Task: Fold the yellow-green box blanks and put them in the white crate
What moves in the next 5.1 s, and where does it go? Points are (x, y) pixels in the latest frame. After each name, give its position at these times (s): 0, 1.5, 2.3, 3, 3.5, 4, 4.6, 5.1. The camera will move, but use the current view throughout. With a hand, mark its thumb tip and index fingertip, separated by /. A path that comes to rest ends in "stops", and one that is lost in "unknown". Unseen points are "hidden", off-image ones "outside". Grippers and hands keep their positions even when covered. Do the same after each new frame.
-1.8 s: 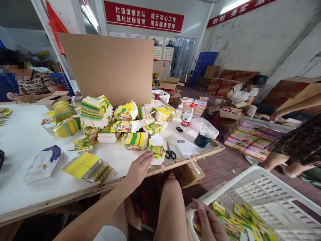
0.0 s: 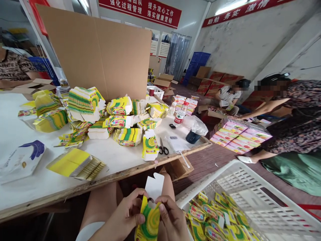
yellow-green box blank: (149, 218) (146, 215) (209, 217) hidden hidden hidden hidden hidden
yellow-green box blank: (150, 145) (150, 145) (151, 144) (160, 180) (141, 198) (144, 193) (142, 223) (139, 224)
left hand: (149, 219)/(151, 201) (146, 211)/(149, 188) (158, 170)/(158, 154) (147, 210)/(153, 194) (135, 197)/(149, 192) (142, 192)/(136, 175) (141, 215)/(142, 188) (140, 213)/(145, 194)
right hand: (158, 202)/(154, 204) (151, 203)/(148, 185) (209, 203)/(211, 200) (165, 190)/(164, 186) (151, 199)/(150, 195) (148, 200)/(148, 199) (151, 204)/(147, 208) (149, 205)/(148, 191)

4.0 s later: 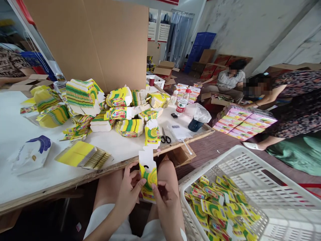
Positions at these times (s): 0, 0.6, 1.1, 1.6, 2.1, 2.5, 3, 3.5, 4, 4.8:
yellow-green box blank: (148, 178) (147, 203) (145, 204) (144, 202) (167, 193) hidden hidden hidden hidden hidden
yellow-green box blank: (152, 133) (152, 133) (152, 133) (152, 133) (152, 133) (152, 134) (160, 167) (148, 180) (151, 178) (148, 192)
left hand: (147, 177)/(140, 163) (147, 197)/(146, 174) (145, 195)/(149, 179) (146, 194)/(148, 176) (164, 184)/(168, 170) (151, 143)/(156, 141) (151, 188)/(149, 166) (148, 173)/(156, 171) (148, 176)/(144, 158) (149, 189)/(152, 171)
right hand: (152, 184)/(152, 183) (155, 187)/(152, 191) (153, 188)/(152, 176) (150, 188)/(149, 176) (174, 182)/(174, 179) (191, 184)/(189, 183) (165, 177)/(167, 171) (155, 182)/(155, 177) (154, 181)/(157, 170) (166, 174)/(163, 170)

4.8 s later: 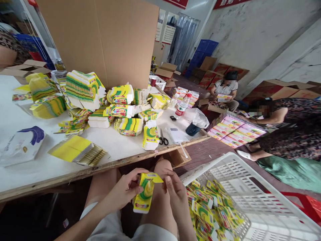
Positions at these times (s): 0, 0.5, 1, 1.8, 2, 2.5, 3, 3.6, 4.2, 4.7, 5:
yellow-green box blank: (150, 135) (150, 135) (150, 135) (151, 134) (152, 134) (167, 164) (151, 177) (119, 154) (118, 155) stops
clear jar with yellow contents: hidden hidden hidden hidden (151, 84) (151, 84) (151, 84) (151, 84) (167, 92) (175, 96) (181, 115)
left hand: (146, 189)/(150, 172) (146, 188)/(150, 172) (151, 190)/(154, 173) (150, 147)/(153, 144) (148, 147)/(152, 145) (154, 186)/(163, 182) (148, 179)/(160, 168) (118, 153)/(123, 148) unknown
right hand: (163, 175)/(161, 171) (148, 184)/(150, 173) (158, 179)/(156, 174) (176, 181)/(174, 179) (167, 175)/(163, 175) (168, 174)/(162, 171) (152, 185)/(143, 183) (161, 118)/(161, 116) unknown

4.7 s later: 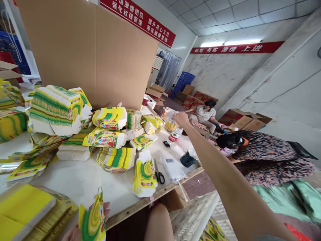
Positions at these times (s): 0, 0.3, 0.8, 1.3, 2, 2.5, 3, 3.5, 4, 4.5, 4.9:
yellow-green box blank: (93, 220) (90, 229) outside outside outside outside outside outside outside outside outside
clear jar with yellow contents: (171, 123) (176, 144) (182, 155) stops
left hand: (90, 201)/(101, 193) (76, 220)/(97, 209) (100, 239)/(113, 214) outside outside outside outside outside outside outside outside
right hand: (172, 115)/(174, 112) (178, 135)/(180, 133) (165, 155)/(163, 155) outside outside outside outside outside outside outside outside

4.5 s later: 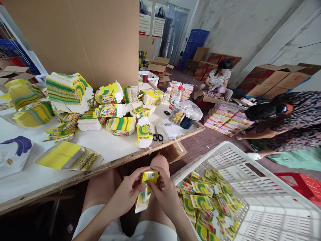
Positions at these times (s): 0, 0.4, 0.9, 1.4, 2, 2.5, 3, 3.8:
yellow-green box blank: (145, 191) (146, 194) (204, 193) hidden hidden hidden hidden hidden
yellow-green box blank: (144, 133) (144, 133) (144, 131) (143, 134) (148, 158) (132, 175) (131, 177) (134, 200)
left hand: (147, 183)/(150, 166) (148, 185)/(151, 171) (152, 155)/(152, 140) (133, 142)/(139, 139) (137, 196)/(146, 190) (119, 169)/(133, 158) (129, 171)/(133, 166) (131, 195)/(130, 182)
right hand: (152, 181)/(149, 168) (153, 179)/(150, 172) (201, 185)/(201, 178) (159, 176)/(155, 173) (156, 173)/(158, 172) (144, 181)/(141, 177) (136, 183)/(134, 186) (139, 182)/(137, 181)

